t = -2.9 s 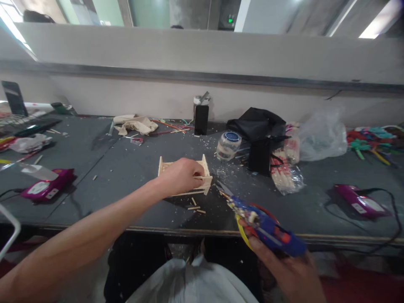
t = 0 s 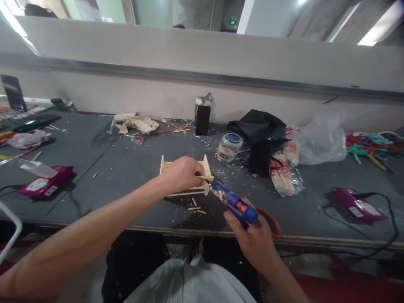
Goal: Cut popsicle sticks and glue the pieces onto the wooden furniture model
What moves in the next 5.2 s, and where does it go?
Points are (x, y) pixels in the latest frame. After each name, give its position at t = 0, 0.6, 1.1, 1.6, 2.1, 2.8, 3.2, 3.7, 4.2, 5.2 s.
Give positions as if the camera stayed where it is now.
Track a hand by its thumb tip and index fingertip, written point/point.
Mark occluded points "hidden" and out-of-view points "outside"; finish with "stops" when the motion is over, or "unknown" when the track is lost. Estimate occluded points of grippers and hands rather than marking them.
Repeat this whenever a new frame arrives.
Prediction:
blue hot glue gun: (237, 204) (238, 204) (243, 209) (243, 208) (242, 206) (242, 206) (243, 206) (246, 208) (242, 208) (239, 205)
right hand: (227, 215)/(228, 201) (228, 214)/(230, 201) (234, 216)/(232, 212) (233, 216)/(233, 209) (232, 215)/(231, 209) (232, 215)/(232, 204) (233, 215)/(234, 205) (235, 216)/(234, 207) (231, 217)/(230, 207) (229, 214)/(229, 207)

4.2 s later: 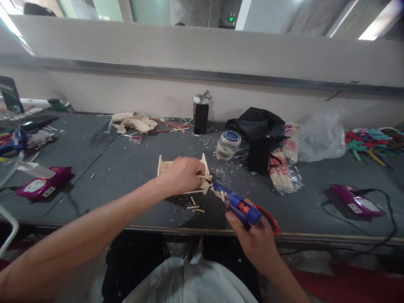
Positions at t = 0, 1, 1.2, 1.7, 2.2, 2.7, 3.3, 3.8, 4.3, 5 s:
blue hot glue gun: (239, 206) (236, 204) (245, 208) (273, 202) (258, 207) (257, 209) (255, 214) stops
short wooden stick piece: (204, 177) (203, 177) (204, 177) (194, 206) (182, 245) (180, 225) (179, 225) (179, 225) (180, 226) (217, 219)
left hand: (198, 179)/(202, 181) (197, 179)/(202, 181) (197, 181)/(202, 180) (194, 167)/(197, 165) (181, 252)/(179, 274) (181, 231)/(181, 243) (180, 232)/(175, 248) (180, 234)/(175, 249) (176, 234)/(185, 245) (180, 225)/(183, 230)
right hand: (229, 215)/(228, 205) (227, 212)/(227, 205) (233, 213)/(230, 211) (261, 210)/(258, 202) (263, 213)/(256, 198) (208, 183)/(205, 169) (203, 180)/(202, 179) (204, 179)/(202, 176) (230, 173)/(227, 175) (223, 217)/(218, 217)

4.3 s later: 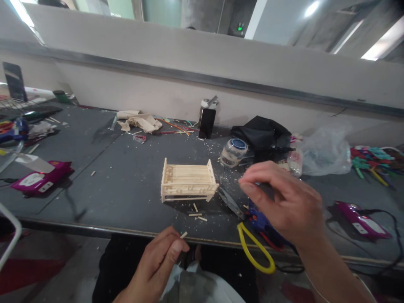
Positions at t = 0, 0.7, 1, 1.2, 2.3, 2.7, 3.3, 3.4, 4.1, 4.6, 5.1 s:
blue hot glue gun: (262, 224) (262, 224) (262, 224) (262, 224) (269, 218) (272, 216) (286, 227) stops
scissors with red and yellow handles: (243, 220) (243, 220) (243, 220) (243, 220) (243, 220) (243, 220) (243, 220) (251, 225) (277, 277) (249, 284) (246, 281)
short wooden stick piece: (184, 235) (222, 231) (211, 229) (210, 235) (195, 228) (195, 227) (202, 222) (202, 225) (205, 232) (212, 247) (211, 248)
left hand: (179, 244)/(188, 256) (184, 235)/(186, 239) (209, 240)/(207, 225) (208, 233)/(207, 231) (197, 232)/(199, 225) (199, 232)/(198, 232) (206, 229)/(206, 222) (204, 228)/(207, 223) (207, 234)/(207, 235) (217, 255)/(216, 251) (213, 252)/(213, 253)
right hand: (243, 185)/(241, 187) (230, 229)/(224, 228) (220, 231)/(222, 223) (228, 231)/(225, 220) unknown

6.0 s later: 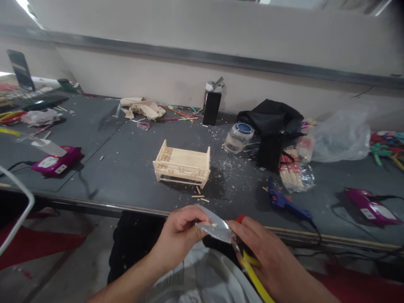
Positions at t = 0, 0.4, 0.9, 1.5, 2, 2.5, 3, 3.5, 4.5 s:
scissors with red and yellow handles: (236, 242) (237, 243) (239, 245) (238, 245) (239, 245) (234, 240) (235, 242) (260, 227) (251, 200)
wooden furniture model: (182, 165) (182, 165) (182, 165) (182, 165) (182, 165) (182, 165) (182, 165) (182, 165) (193, 167)
short wooden stick piece: (211, 225) (211, 225) (203, 226) (212, 230) (199, 225) (197, 221) (195, 220) (188, 216) hidden
left hand: (215, 225)/(213, 231) (216, 227)/(214, 233) (215, 231)/(215, 240) (212, 226)/(211, 239) (213, 231)/(211, 240) (212, 225)/(207, 225) (212, 226)/(208, 226) (189, 213)/(192, 212) (172, 186)/(171, 188)
right hand: (241, 252)/(223, 230) (244, 254)/(224, 232) (250, 254)/(227, 233) (251, 252)/(225, 230) (249, 256)/(226, 235) (240, 246)/(223, 228) (245, 250)/(226, 233) (259, 235)/(253, 216) (294, 206)/(285, 194)

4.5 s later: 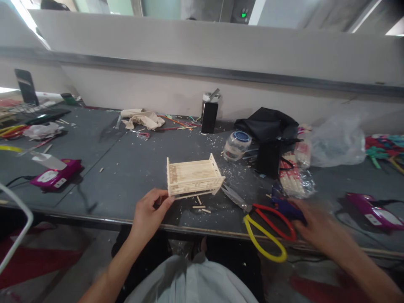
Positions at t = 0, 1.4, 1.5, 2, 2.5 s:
blue hot glue gun: (288, 210) (246, 199) stops
right hand: (299, 214)/(288, 202) (234, 212)/(234, 220) (234, 211)/(234, 220) (233, 212)/(239, 230) (234, 213)/(242, 233)

